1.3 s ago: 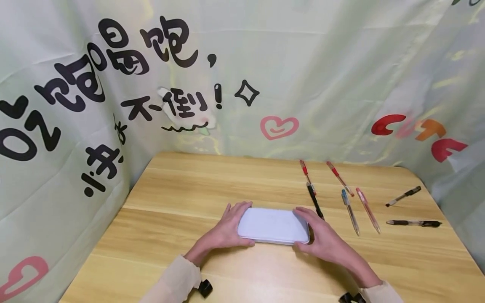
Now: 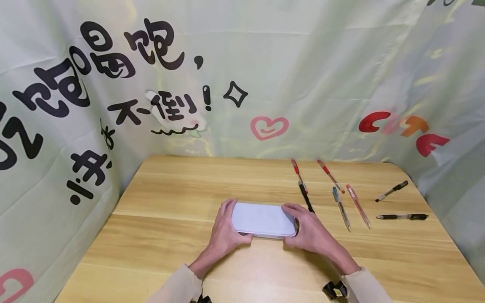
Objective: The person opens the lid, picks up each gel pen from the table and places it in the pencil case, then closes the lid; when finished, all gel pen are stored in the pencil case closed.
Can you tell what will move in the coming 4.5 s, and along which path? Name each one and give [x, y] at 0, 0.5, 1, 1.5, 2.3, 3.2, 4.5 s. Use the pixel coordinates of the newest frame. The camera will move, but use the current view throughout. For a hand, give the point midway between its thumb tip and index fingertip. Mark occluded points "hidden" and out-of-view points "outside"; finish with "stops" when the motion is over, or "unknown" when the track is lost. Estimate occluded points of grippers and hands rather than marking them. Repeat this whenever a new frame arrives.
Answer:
pale lavender pencil case: [264, 220] [261, 219] [260, 218] [260, 213] stops
left hand: [248, 218] [243, 217] [238, 216] stops
right hand: [289, 223] [288, 222] [295, 203] [300, 187] [297, 187] [295, 187] [314, 208]

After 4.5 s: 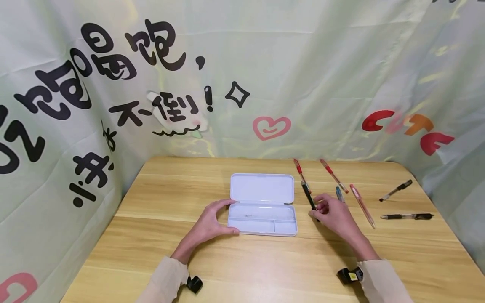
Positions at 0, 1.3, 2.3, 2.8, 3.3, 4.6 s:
slim solid black pen: [310, 200] [306, 190] [262, 207] [254, 216] stops
right hand: [317, 209] [317, 199] [277, 212] [270, 218] [271, 217] [312, 181]

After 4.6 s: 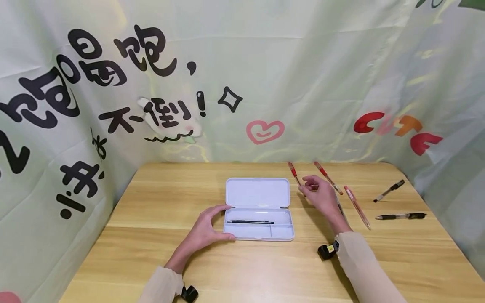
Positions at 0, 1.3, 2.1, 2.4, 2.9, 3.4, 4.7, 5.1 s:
red gel pen: [296, 178] [294, 177] [280, 184] [268, 192] [256, 212] [253, 219] stops
right hand: [307, 184] [309, 188] [297, 193] [289, 202] [276, 218] [273, 220] [298, 197] [331, 187]

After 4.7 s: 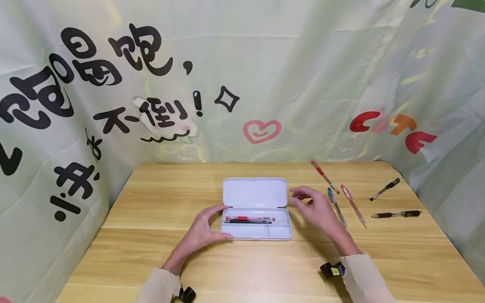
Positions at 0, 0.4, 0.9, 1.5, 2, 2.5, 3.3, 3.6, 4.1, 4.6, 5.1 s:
blue gel pen: [337, 209] [334, 203] [331, 197] [327, 199] [308, 199] [280, 207] [251, 212] stops
right hand: [295, 196] [328, 186] [336, 198] [330, 197] [310, 195] [282, 205] [252, 213] [248, 215] [250, 213] [274, 201] [307, 186]

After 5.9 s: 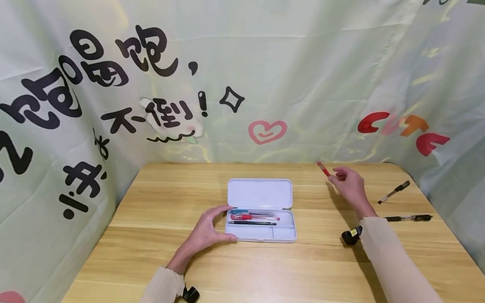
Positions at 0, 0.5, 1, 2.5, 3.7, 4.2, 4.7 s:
red gel pen with orange end: [330, 176] [328, 179] [326, 178] [281, 200] [256, 219] stops
right hand: [336, 174] [332, 179] [330, 178] [287, 202] [261, 220] [268, 215] [298, 199]

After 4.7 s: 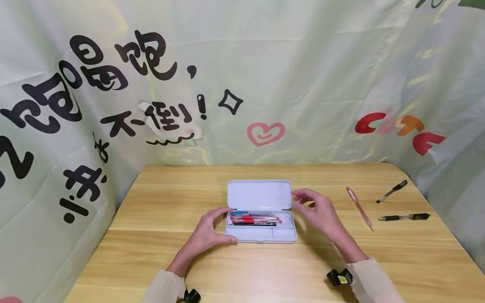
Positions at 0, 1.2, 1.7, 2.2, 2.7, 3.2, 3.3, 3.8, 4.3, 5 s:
pink gel pen: [360, 209] [358, 205] [352, 206] [339, 196] [314, 200] [289, 209] [285, 210] [263, 212] [252, 217] [254, 217]
right hand: [297, 200] [359, 202] [356, 205] [343, 196] [319, 201] [295, 212] [290, 213] [268, 216] [257, 219] [266, 212]

